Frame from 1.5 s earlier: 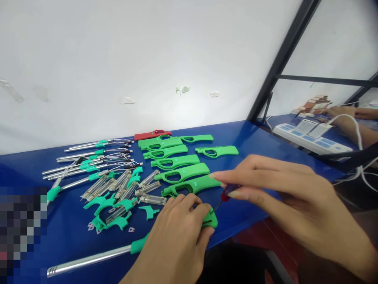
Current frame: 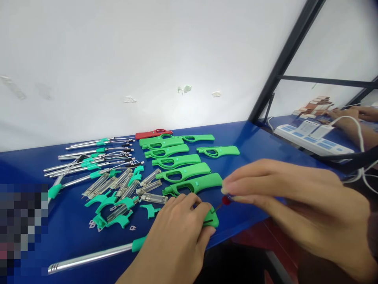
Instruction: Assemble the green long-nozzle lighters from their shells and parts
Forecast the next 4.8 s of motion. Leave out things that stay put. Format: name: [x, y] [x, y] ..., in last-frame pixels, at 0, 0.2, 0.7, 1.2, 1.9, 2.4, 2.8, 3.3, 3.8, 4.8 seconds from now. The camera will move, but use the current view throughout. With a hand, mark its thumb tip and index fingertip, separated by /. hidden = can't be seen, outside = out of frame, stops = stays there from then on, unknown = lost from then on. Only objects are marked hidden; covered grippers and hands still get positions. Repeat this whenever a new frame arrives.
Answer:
small screwdriver with red and clear handle: [226, 200] [227, 198] [226, 202] [227, 198] [225, 196] [229, 202] [227, 204] [226, 200] [227, 201] [226, 192]
left hand: [205, 224]/[214, 215] [205, 222]/[213, 216] [205, 225]/[213, 219] [204, 223]/[214, 215] [205, 224]/[214, 215] [205, 224]/[214, 214] [204, 225]/[214, 214] [205, 225]/[210, 223] [204, 223]/[208, 221] [205, 222]/[208, 219]
right hand: [239, 192]/[225, 195] [235, 200]/[220, 184] [237, 202]/[216, 184] [241, 195]/[214, 183] [233, 190]/[214, 192] [226, 204]/[222, 195] [233, 200]/[222, 198] [236, 208]/[210, 184] [219, 203]/[225, 197] [223, 188]/[218, 189]

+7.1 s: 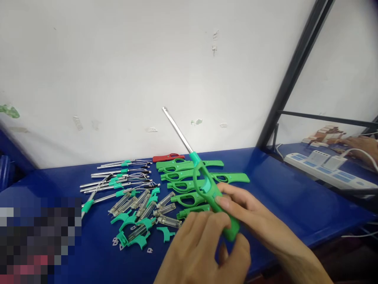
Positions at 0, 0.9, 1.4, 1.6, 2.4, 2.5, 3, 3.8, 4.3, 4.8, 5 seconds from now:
green long-nozzle lighter: [206, 183] [203, 211] [205, 215] [205, 215] [206, 212] [205, 212] [197, 213] [201, 203] [200, 202] [201, 201] [203, 199]
right hand: [218, 198]/[208, 204] [217, 253]/[191, 195] [222, 237]/[207, 228] [219, 234]/[210, 236] [222, 219]/[212, 229] [227, 222]/[216, 233] [238, 259]/[201, 223] [216, 208]/[206, 191] [210, 207]/[197, 207] [213, 204]/[201, 203] [219, 199]/[208, 201]

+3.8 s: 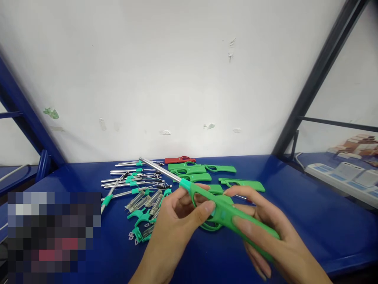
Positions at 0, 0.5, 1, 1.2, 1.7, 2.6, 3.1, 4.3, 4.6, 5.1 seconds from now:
left hand: [218, 199]/[213, 190] [213, 201]/[206, 192] [215, 201]/[210, 200] [222, 205]/[215, 204] [220, 206]/[205, 216] [221, 208]/[202, 219] [223, 207]/[212, 208] [218, 203]/[211, 188] [221, 206]/[213, 192] [212, 198]/[219, 201]
right hand: [233, 213]/[220, 196] [225, 212]/[211, 211] [229, 210]/[215, 207] [235, 205]/[222, 206] [222, 218]/[218, 202] [220, 219]/[216, 204] [222, 217]/[221, 203] [224, 220]/[223, 207] [223, 221]/[219, 209] [289, 171]/[296, 169]

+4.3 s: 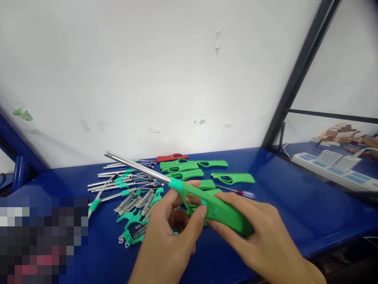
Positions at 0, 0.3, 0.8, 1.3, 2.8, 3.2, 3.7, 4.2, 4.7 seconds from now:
green long-nozzle lighter: hidden hidden [276, 155] [286, 176] [267, 180] stops
green lighter shell cover half: [234, 178] [234, 178] [234, 178] [234, 178] [237, 183] [213, 251] [207, 250] [236, 199] [248, 178]
green lighter shell base half: hidden hidden hidden hidden [238, 186] [216, 256] [211, 256] [212, 250] [212, 250]
left hand: [205, 200]/[200, 185] [208, 202]/[202, 188] [199, 195]/[208, 197] [188, 191]/[186, 185] [173, 189]/[174, 186] [170, 191]/[172, 186] [168, 191]/[169, 187] [157, 187]/[159, 182] [131, 193]/[137, 193]
right hand: [213, 216]/[211, 203] [212, 216]/[207, 205] [275, 162]/[282, 159] [290, 175]/[295, 174] [249, 195]/[242, 184] [227, 265]/[216, 240] [224, 260]/[214, 242] unknown

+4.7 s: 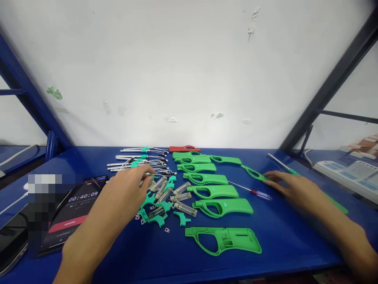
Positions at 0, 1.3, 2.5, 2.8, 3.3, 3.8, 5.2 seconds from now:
green lighter shell base half: [226, 239] [226, 240] [230, 250] [228, 249] [228, 250] [228, 250] [227, 254]
metal nozzle tube with teal collar and wires: hidden [108, 191] [153, 232] [171, 250] stops
left hand: [148, 176]/[152, 177] [116, 183]/[107, 179] unknown
right hand: [266, 178]/[265, 176] [242, 243]/[234, 234] [240, 253]/[236, 242] [240, 251]/[236, 243] [241, 251]/[236, 245] [241, 247]/[232, 231] [227, 244]/[224, 235]

